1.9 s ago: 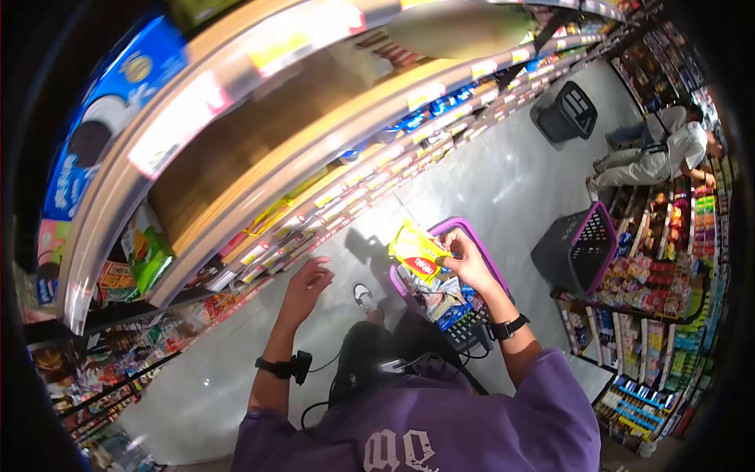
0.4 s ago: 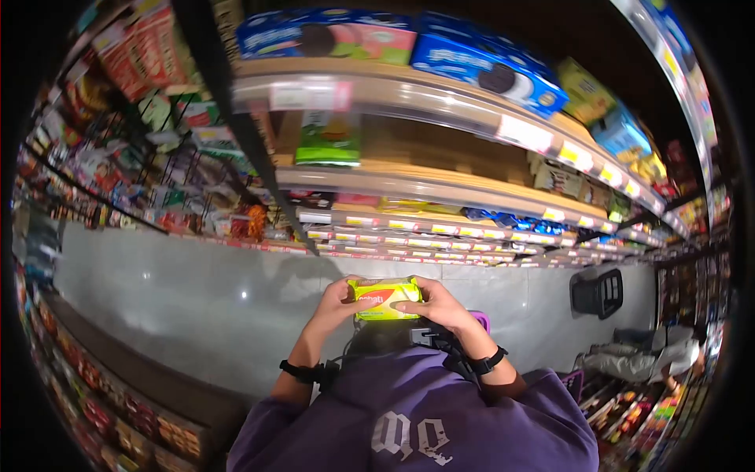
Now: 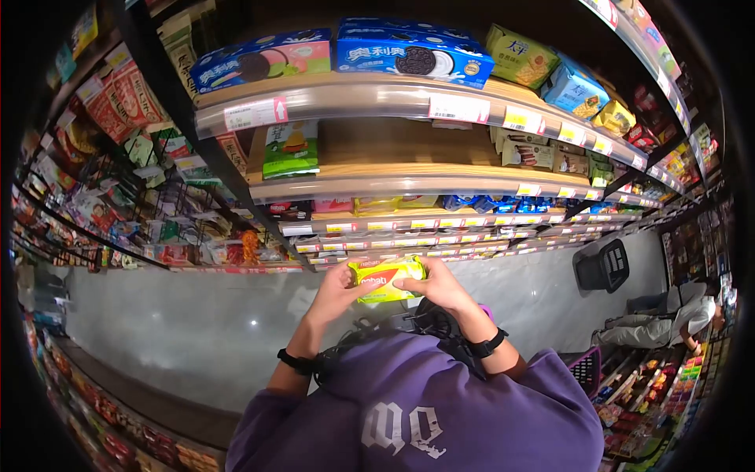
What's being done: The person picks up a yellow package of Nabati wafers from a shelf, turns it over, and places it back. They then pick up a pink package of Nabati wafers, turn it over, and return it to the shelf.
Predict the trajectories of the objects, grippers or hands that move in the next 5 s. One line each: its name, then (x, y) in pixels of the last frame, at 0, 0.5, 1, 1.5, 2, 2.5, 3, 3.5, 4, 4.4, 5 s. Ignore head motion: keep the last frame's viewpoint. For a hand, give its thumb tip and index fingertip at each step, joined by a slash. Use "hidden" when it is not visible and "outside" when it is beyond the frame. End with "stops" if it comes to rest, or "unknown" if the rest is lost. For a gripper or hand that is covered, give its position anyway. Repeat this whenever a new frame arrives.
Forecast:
yellow Nabati wafer package: (387, 278) (389, 285) (393, 283) (393, 283) (391, 284) (391, 277) (381, 274) (420, 265) (456, 264) (432, 246) (405, 221)
left hand: (375, 285)/(374, 262) (378, 293)/(376, 273) (384, 291)/(382, 269) (381, 294)/(378, 273) (382, 293)/(378, 276) (380, 283)/(377, 268) (373, 280)/(368, 266) (413, 271)/(409, 255) (442, 269)/(431, 261) (407, 246)/(408, 239) (380, 213)/(390, 208)
right hand: (397, 285)/(396, 269) (397, 288)/(393, 274) (399, 287)/(397, 271) (397, 288)/(395, 269) (396, 291)/(395, 270) (396, 281)/(395, 263) (389, 274)/(386, 263) (428, 270)/(425, 258) (469, 271)/(461, 251) (448, 248)/(445, 236) (438, 234)/(435, 228)

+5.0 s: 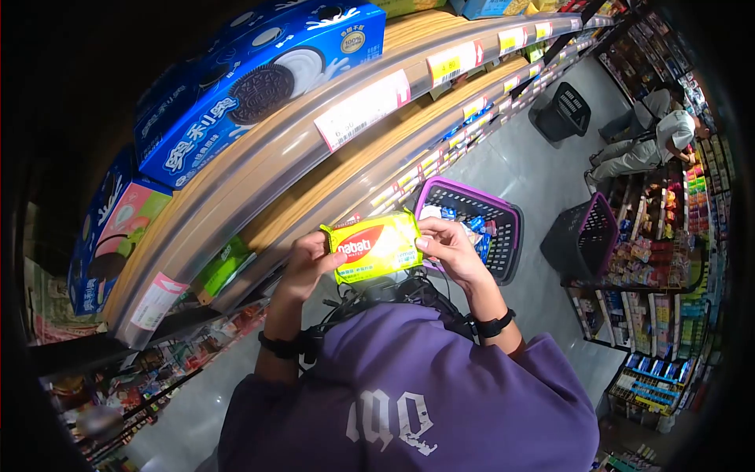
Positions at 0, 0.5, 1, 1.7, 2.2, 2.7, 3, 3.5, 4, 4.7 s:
yellow Nabati wafer package: (374, 247) (379, 245) (391, 236) (402, 227) (403, 229) (404, 230) (406, 232) (410, 235) (440, 226) (414, 215)
left hand: (344, 256)/(349, 239) (342, 255)/(350, 236) (343, 243)/(360, 225) (353, 232)/(361, 218) (354, 236)/(363, 225) (357, 238)/(366, 222) (354, 240)/(361, 223) (381, 261)/(377, 230) (411, 249)/(417, 218) (374, 228)/(354, 192)

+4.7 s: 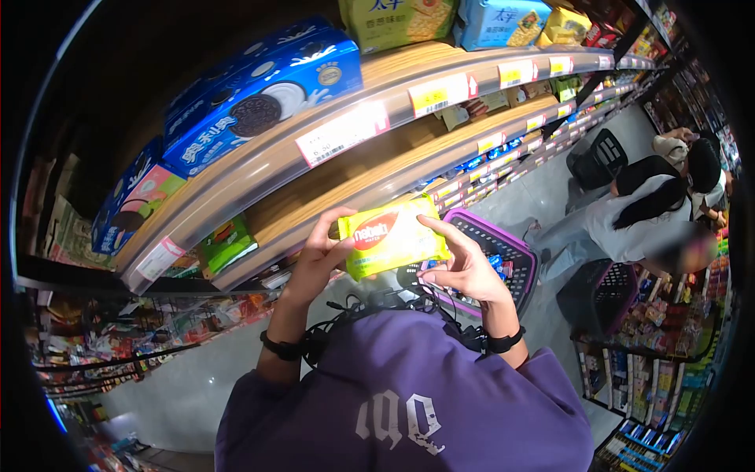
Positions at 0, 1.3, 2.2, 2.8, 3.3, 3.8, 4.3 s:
yellow Nabati wafer package: (394, 236) (316, 211) stops
left hand: (353, 241)/(347, 206) (294, 224)/(298, 222) (293, 218)/(289, 214) (297, 227)/(290, 213) (295, 227)/(286, 210) (296, 228)/(287, 211) (297, 237)/(294, 221)
right hand: (427, 276)/(421, 222) (334, 195)/(332, 192) (332, 198)/(335, 196) (334, 200)/(335, 195) stops

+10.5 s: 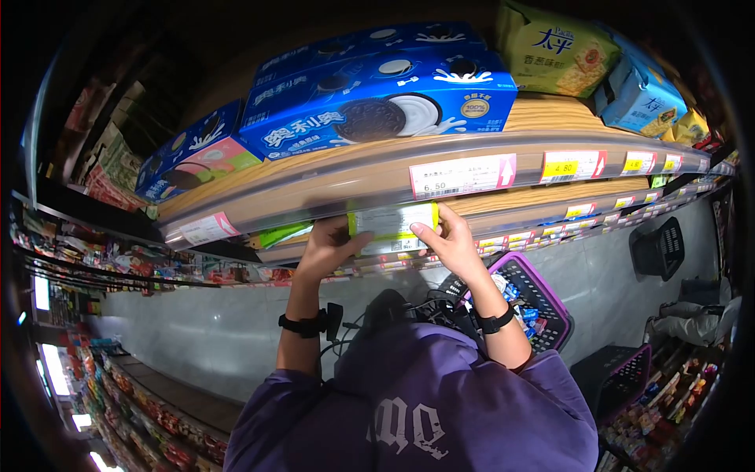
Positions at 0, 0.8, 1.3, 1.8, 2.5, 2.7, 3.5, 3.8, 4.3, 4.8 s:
yellow Nabati wafer package: (393, 228) (392, 227) (392, 226) (393, 228) (393, 225) (392, 227) (429, 305) (413, 346) (420, 355) (472, 278)
left hand: (368, 238)/(369, 224) (370, 235)/(370, 223) (370, 237)/(369, 226) (367, 236)/(367, 223) (368, 237)/(367, 222) (369, 236)/(368, 222) (388, 318)/(397, 296) (369, 339)/(393, 334) (413, 365)/(424, 345) (463, 286)/(463, 269)
right hand: (414, 226)/(416, 213) (414, 226)/(417, 214) (415, 226)/(416, 214) (414, 226)/(417, 214) (415, 227)/(418, 218) (414, 226)/(417, 218) (455, 290)/(441, 284) (432, 348)/(433, 332) (432, 364)/(434, 346) (560, 361)/(559, 351)

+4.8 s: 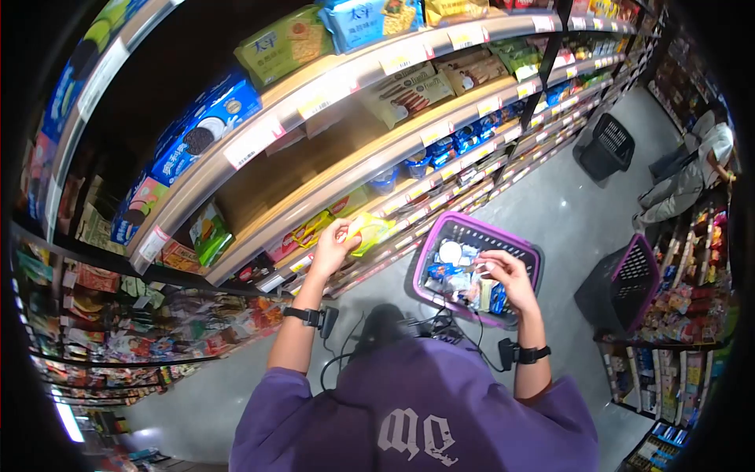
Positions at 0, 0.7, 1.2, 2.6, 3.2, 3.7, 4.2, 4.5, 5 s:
yellow Nabati wafer package: (368, 232) (352, 204) hidden (353, 210) stops
pink Nabati wafer package: hidden (506, 256) (506, 256) (513, 270) (514, 271) (498, 289) (490, 284) (435, 267) (340, 290)
left hand: (359, 240)/(354, 227) (348, 207)/(341, 204) (362, 216)/(364, 210) (377, 343)/(372, 343) (375, 343)/(366, 338) (359, 341)/(352, 331) (346, 354)/(347, 351) (318, 339)/(314, 330) (291, 340)/(285, 314)
right hand: (486, 266)/(480, 257) (463, 256)/(457, 253) (485, 259)/(480, 257) (503, 275)/(511, 267) (506, 278)/(513, 274) (507, 287)/(510, 288) (488, 273)/(496, 277) (438, 266)/(440, 265) (353, 293)/(353, 287)

